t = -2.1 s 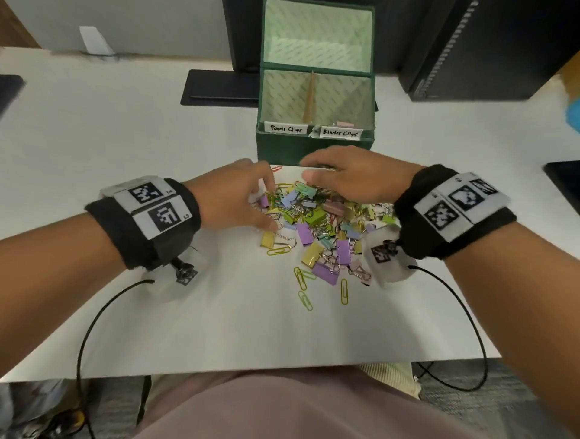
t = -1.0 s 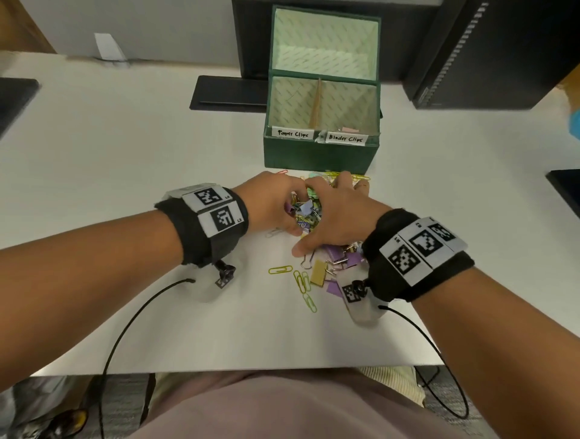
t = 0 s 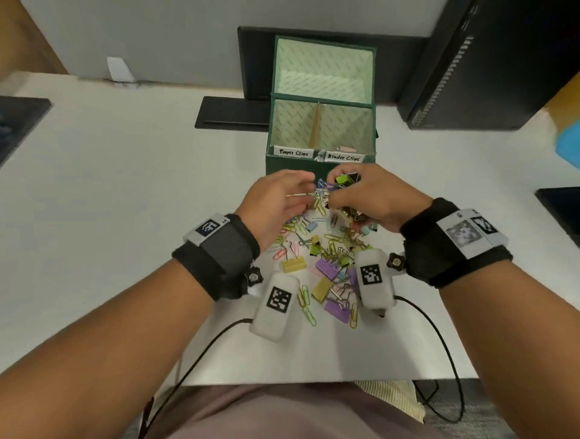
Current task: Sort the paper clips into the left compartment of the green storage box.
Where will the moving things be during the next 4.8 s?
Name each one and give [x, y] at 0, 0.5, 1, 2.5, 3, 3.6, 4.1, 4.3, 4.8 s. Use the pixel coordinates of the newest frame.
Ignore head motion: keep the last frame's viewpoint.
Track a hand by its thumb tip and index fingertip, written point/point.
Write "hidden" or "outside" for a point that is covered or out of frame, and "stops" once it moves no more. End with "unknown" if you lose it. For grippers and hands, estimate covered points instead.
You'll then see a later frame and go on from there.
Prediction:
handful of mixed clips: [328, 188] [307, 211] [299, 201] [289, 202] [289, 202] [282, 199] [274, 196] [274, 194] [284, 200]
lime green binder clip: hidden hidden hidden [317, 163] [368, 111] hidden hidden hidden hidden
light blue binder clip: hidden hidden [291, 208] [282, 217] [281, 219] [276, 216] [271, 211] [266, 197] hidden
teal binder clip: hidden hidden hidden [278, 184] [277, 184] [270, 180] [267, 178] [267, 178] [272, 183]
left hand: [305, 175]/[317, 178] [337, 213]/[330, 203] [298, 190]/[314, 190] [291, 182]/[314, 178] [283, 185]/[308, 178] [277, 182]/[300, 176] [284, 182]/[292, 186] [279, 186]/[290, 182] [277, 181]/[301, 174]
right hand: [328, 203]/[323, 190] [305, 232]/[292, 217] [296, 221]/[278, 153] [310, 166]/[313, 156] [356, 118]/[367, 96] [338, 129]/[338, 115] [271, 229]/[265, 195] [258, 211]/[264, 190] [320, 133]/[344, 99]

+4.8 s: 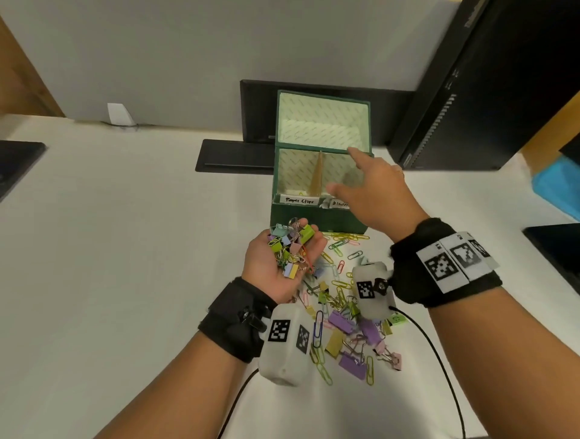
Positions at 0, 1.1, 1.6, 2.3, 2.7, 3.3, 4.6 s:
teal binder clip: [279, 232] [333, 191] [335, 190] [339, 188] [339, 188] [339, 188] hidden
lime green binder clip: [306, 234] [316, 241] [313, 239] [327, 216] hidden hidden hidden
pink binder clip: [295, 248] [304, 256] [302, 253] [301, 247] [304, 244] [305, 245] [347, 194]
left hand: [282, 228]/[307, 222] [292, 231]/[319, 229] [292, 229]/[319, 224] [290, 229]/[318, 226] [289, 227]/[316, 224] [295, 229]/[312, 231] [285, 228]/[311, 221]
right hand: [327, 184]/[346, 151] [341, 186]/[343, 185] [309, 213]/[313, 215] [327, 215]/[332, 209] [348, 185]/[362, 170] [300, 248]/[297, 233] [286, 284]/[273, 260]

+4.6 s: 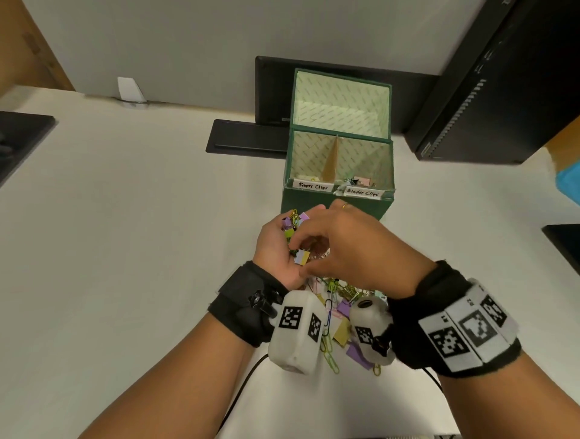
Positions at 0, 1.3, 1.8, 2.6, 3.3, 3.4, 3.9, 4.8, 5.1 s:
right hand: [297, 271]/[284, 246] [298, 243]/[293, 228] [301, 245]/[297, 235] [303, 204]/[305, 198] [328, 183]/[327, 180] [349, 153]/[349, 152] [309, 187]/[311, 185] [367, 138]/[376, 138] [323, 189]/[326, 174]

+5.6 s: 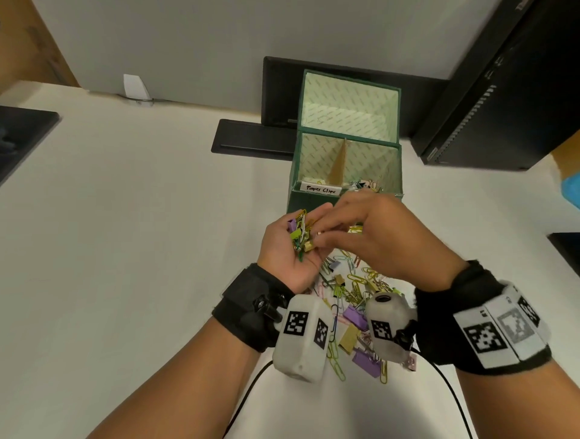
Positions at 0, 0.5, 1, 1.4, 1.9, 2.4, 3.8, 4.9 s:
yellow binder clip: [309, 245] [334, 178] hidden hidden hidden hidden hidden hidden
small green binder clip: hidden [295, 234] [298, 234] [299, 232] [380, 148] hidden hidden hidden
small purple binder clip: [293, 225] [292, 224] [293, 225] [291, 224] [293, 225] [291, 226] [294, 228] [382, 157]
left hand: [306, 215]/[332, 210] [303, 213]/[332, 209] [305, 213]/[329, 210] [308, 220]/[323, 213] [303, 211]/[334, 208] [306, 217]/[316, 214] [306, 213]/[334, 211] [307, 210]/[331, 208]
right hand: [315, 240]/[309, 234] [360, 170]/[359, 169] [326, 201]/[323, 194] [292, 238]/[287, 226] [386, 149]/[382, 142] [293, 236]/[295, 227] [355, 169]/[346, 165] [384, 150]/[384, 152]

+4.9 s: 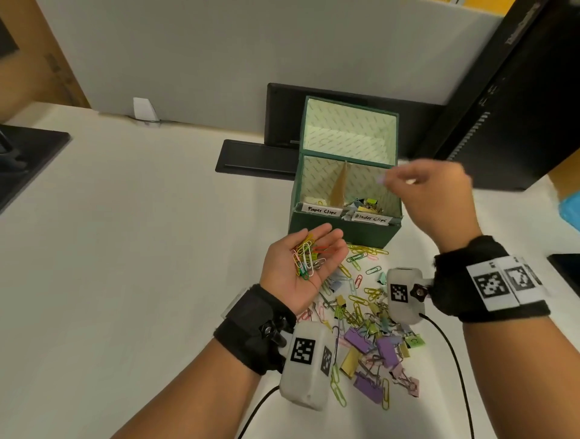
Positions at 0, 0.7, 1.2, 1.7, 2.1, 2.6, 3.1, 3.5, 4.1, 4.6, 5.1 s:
handful of mixed clips: [307, 257] [297, 254] [297, 254] [299, 254] [298, 254] [296, 255] [297, 252] [295, 250] [299, 253] stops
small blue binder clip: hidden hidden hidden hidden hidden hidden [306, 250] [325, 239] hidden hidden hidden
left hand: [308, 231]/[332, 229] [295, 228]/[320, 218] [295, 228]/[324, 218] [298, 224]/[326, 216] [295, 224]/[321, 216] [296, 228]/[322, 220] [296, 225]/[322, 218] [293, 223]/[318, 215] [296, 223]/[326, 218] [286, 223]/[315, 223] [290, 220]/[324, 220]
right hand: [383, 174]/[383, 176] [301, 243]/[301, 234] [302, 242]/[300, 240] [369, 170]/[366, 166] [322, 237]/[317, 231] [306, 259]/[301, 256] [312, 240]/[310, 239] [333, 230]/[335, 239] [345, 205]/[343, 189] [300, 262]/[289, 237] [308, 242]/[298, 235]

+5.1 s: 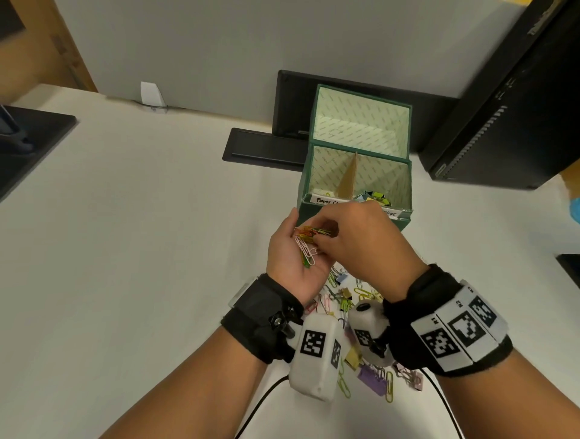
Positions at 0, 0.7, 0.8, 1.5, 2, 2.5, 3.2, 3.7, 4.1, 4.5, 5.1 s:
handful of mixed clips: [305, 246] [305, 244] [305, 245] [301, 241] [300, 246] [298, 244] [307, 252] [303, 250] [303, 260] [310, 243] [324, 193]
small bunch of colored paper clips: [310, 233] [342, 167] [342, 161] hidden hidden hidden hidden hidden hidden hidden hidden
pink and white paper clips: hidden hidden hidden hidden [298, 246] [294, 244] [306, 217] [321, 192] [321, 192] [321, 192] hidden
left hand: [299, 211]/[333, 212] [304, 215]/[339, 215] [303, 214]/[337, 213] [299, 215]/[320, 212] [293, 212]/[330, 214] [286, 211]/[328, 210] [288, 211]/[328, 213] [290, 208]/[327, 214] [287, 211]/[324, 214] [293, 206]/[326, 208] [309, 211]/[319, 222]
right hand: [316, 233]/[306, 226] [349, 167]/[352, 164] [350, 159]/[353, 158] [299, 259]/[297, 239] [301, 243]/[305, 247] [300, 250]/[281, 239] [309, 229]/[305, 219] [324, 173]/[322, 169] [305, 265]/[292, 258] [306, 248]/[296, 245] [319, 179]/[329, 189]

